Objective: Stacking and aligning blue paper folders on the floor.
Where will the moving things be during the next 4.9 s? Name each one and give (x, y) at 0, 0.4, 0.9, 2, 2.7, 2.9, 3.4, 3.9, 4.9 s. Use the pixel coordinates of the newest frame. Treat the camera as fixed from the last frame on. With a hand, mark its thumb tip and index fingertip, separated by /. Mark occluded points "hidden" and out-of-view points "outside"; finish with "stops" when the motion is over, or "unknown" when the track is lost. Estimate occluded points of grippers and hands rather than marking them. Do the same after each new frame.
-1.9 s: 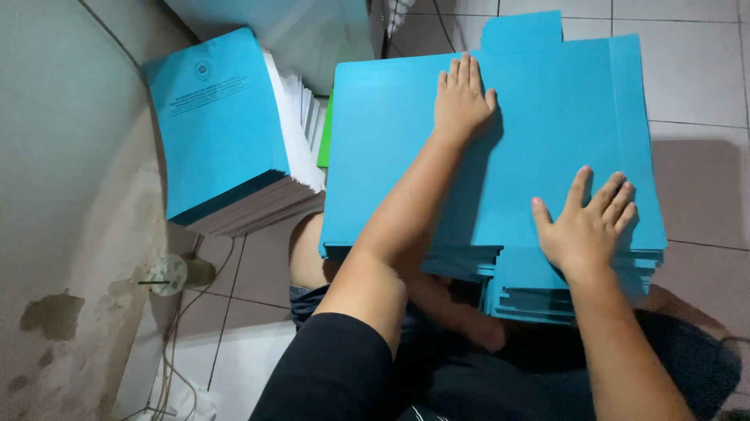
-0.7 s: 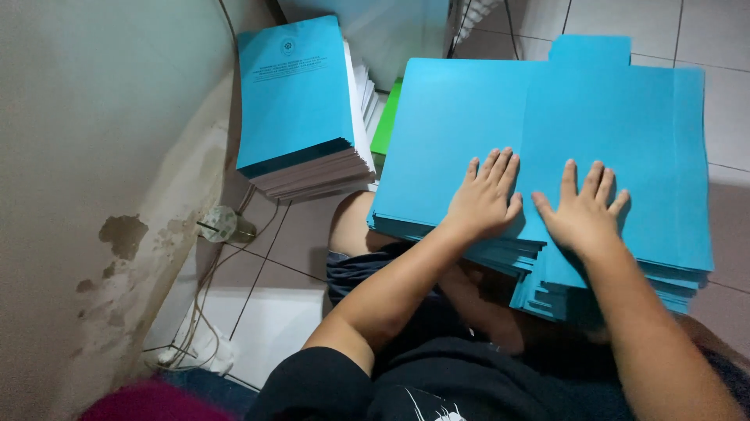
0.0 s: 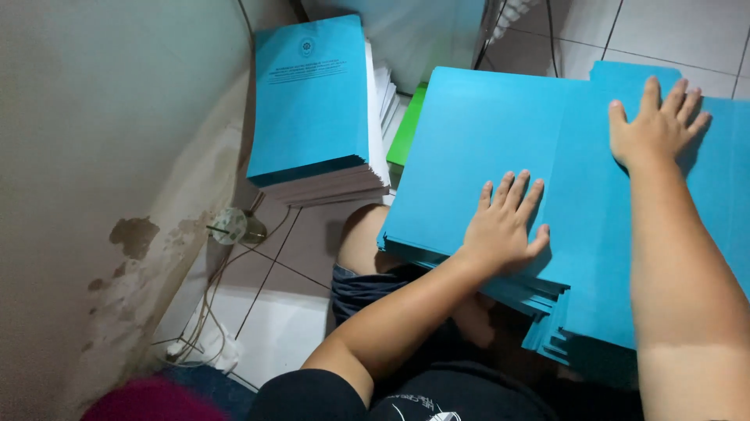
blue paper folder: (309, 96) (309, 96) (309, 96) (309, 96) (309, 96) (313, 113) (316, 123) (612, 144) (633, 189)
left hand: (546, 228)/(540, 179) (548, 224)/(526, 175) (573, 193)/(567, 151) (505, 262)/(521, 231) (313, 171)/(296, 142) (313, 167)/(302, 146) (304, 186)/(311, 175) (474, 242)/(487, 231) (546, 239)/(555, 179)
right hand: (618, 101)/(658, 78) (654, 199)/(735, 197) (624, 239)/(694, 225) (546, 232)/(584, 199) (355, 180)/(350, 142) (347, 179)/(344, 143) (388, 138)/(376, 148) (668, 221)/(703, 187) (716, 259)/(729, 241)

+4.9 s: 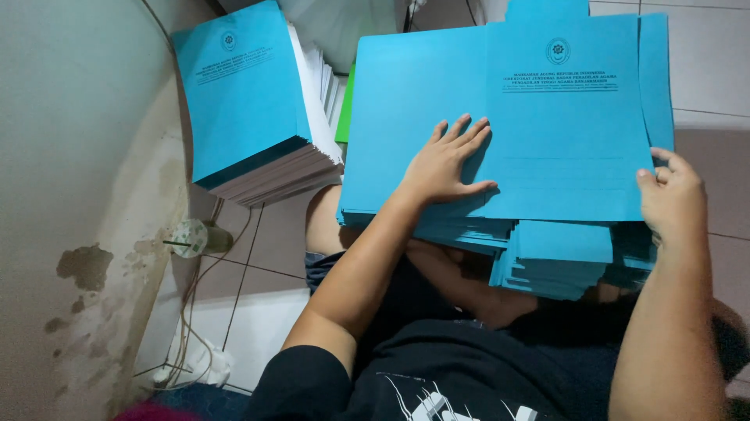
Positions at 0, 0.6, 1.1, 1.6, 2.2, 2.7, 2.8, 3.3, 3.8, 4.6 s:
blue paper folder: (565, 123) (559, 120) (557, 121) (573, 106) (490, 133) (507, 129) stops
left hand: (493, 184)/(491, 126) (492, 187)/(487, 126) (493, 188)/(487, 127) (481, 168)/(488, 130) (389, 118)/(380, 59) (503, 106)/(501, 80) (503, 108)/(499, 82) (501, 108)/(497, 80) (503, 110)/(496, 78) (507, 118)/(493, 76)
right hand: (643, 170)/(652, 152) (648, 173)/(659, 165) (660, 174)/(673, 152) (616, 161)/(634, 127) (477, 181)/(478, 146) (481, 182)/(482, 147) (490, 179)/(495, 146) (606, 172)/(633, 151) (616, 162)/(640, 129) (605, 57)/(628, 27)

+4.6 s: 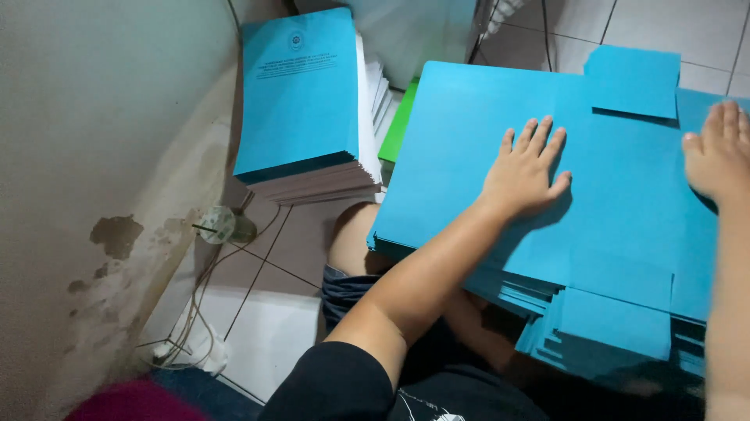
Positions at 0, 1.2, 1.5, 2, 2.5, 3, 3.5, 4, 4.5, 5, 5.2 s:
left hand: (569, 175)/(563, 129) (576, 175)/(567, 131) (576, 175)/(568, 130) (576, 174)/(568, 128) (575, 173)/(562, 127) (558, 169)/(558, 131) (553, 163)/(550, 126) (559, 160)/(554, 124) (568, 166)/(556, 125) (561, 165)/(549, 124) (560, 163)/(548, 122)
right hand: (690, 130)/(723, 103) (651, 269)/(688, 193) (620, 308)/(656, 216) (575, 282)/(608, 231) (598, 219)/(639, 182) (607, 104)/(633, 77) (616, 87)/(638, 75) (676, 210)/(747, 195) (641, 221)/(705, 194) (584, 99)/(607, 66) (602, 90)/(628, 63)

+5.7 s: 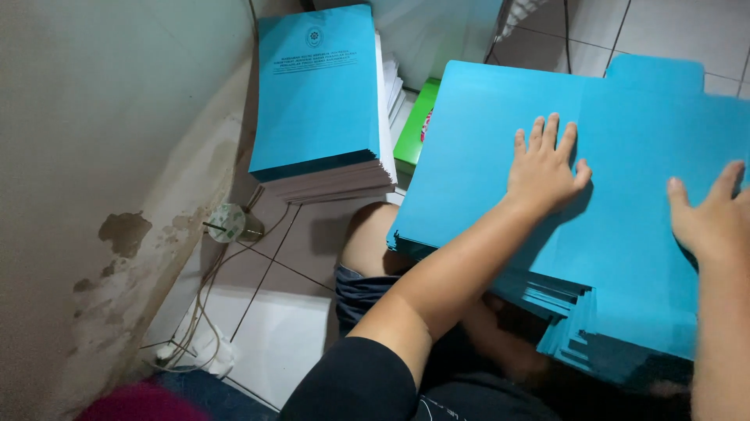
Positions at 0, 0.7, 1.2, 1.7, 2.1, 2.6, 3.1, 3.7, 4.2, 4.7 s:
blue paper folder: (315, 87) (315, 87) (315, 87) (315, 87) (315, 87) (315, 87) (315, 87) (309, 95) (387, 128) (662, 194)
left hand: (583, 163)/(571, 123) (585, 167)/(571, 124) (582, 165)/(571, 124) (595, 180)/(599, 147) (653, 125)/(658, 87) (609, 192)/(612, 150) (356, 189)/(364, 169) (304, 164)/(307, 156) (381, 234)/(382, 227) (536, 196)/(554, 183)
right hand: (675, 181)/(744, 162) (639, 146)/(673, 118) (676, 122)/(719, 98) (645, 251)/(709, 227) (643, 242)/(701, 216) (647, 248)/(709, 225) (474, 216)/(496, 181) (347, 147)/(349, 139) (436, 166)/(446, 124) (729, 263)/outside

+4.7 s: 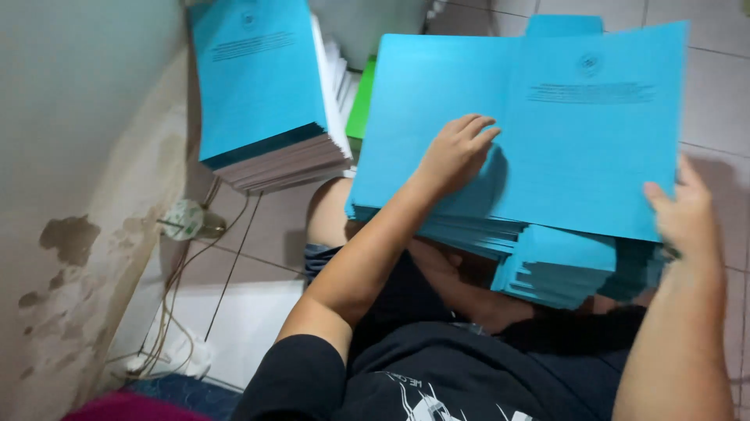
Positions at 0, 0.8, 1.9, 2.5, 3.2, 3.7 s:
blue paper folder: (589, 134) (577, 136) (591, 121) (522, 135) stops
left hand: (483, 146)/(496, 132) (506, 184)/(509, 129) (498, 176)/(505, 140) (362, 113)/(384, 85) (520, 116)/(519, 96) (523, 119)/(521, 93)
right hand: (647, 183)/(674, 156) (639, 185)/(662, 174) (650, 176)/(656, 157) (492, 180)/(502, 149) (511, 177)/(527, 153) (630, 195)/(654, 169)

